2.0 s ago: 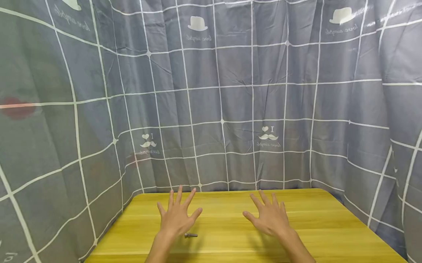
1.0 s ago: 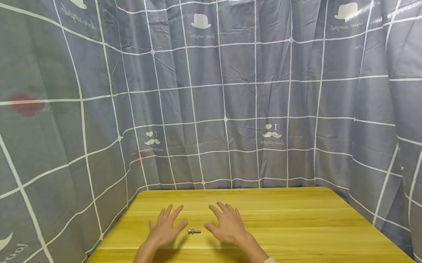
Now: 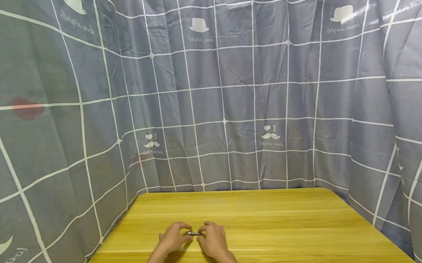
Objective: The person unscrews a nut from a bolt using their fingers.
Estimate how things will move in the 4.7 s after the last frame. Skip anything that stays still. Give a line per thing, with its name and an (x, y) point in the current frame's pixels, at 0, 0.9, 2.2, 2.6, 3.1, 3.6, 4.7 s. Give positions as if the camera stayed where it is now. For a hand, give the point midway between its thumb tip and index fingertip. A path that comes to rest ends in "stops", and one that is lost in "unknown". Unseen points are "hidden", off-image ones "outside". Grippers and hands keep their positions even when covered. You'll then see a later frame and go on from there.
metal bolt: (194, 234) (194, 233) (222, 196) (233, 188) (234, 183) (233, 185) (231, 185)
small metal nut: (192, 234) (192, 233) (220, 196) (232, 188) stops
left hand: (189, 234) (188, 235) (217, 198) (227, 188) stops
right hand: (194, 237) (196, 234) (225, 196) (236, 187) (237, 183) (234, 185) (232, 184)

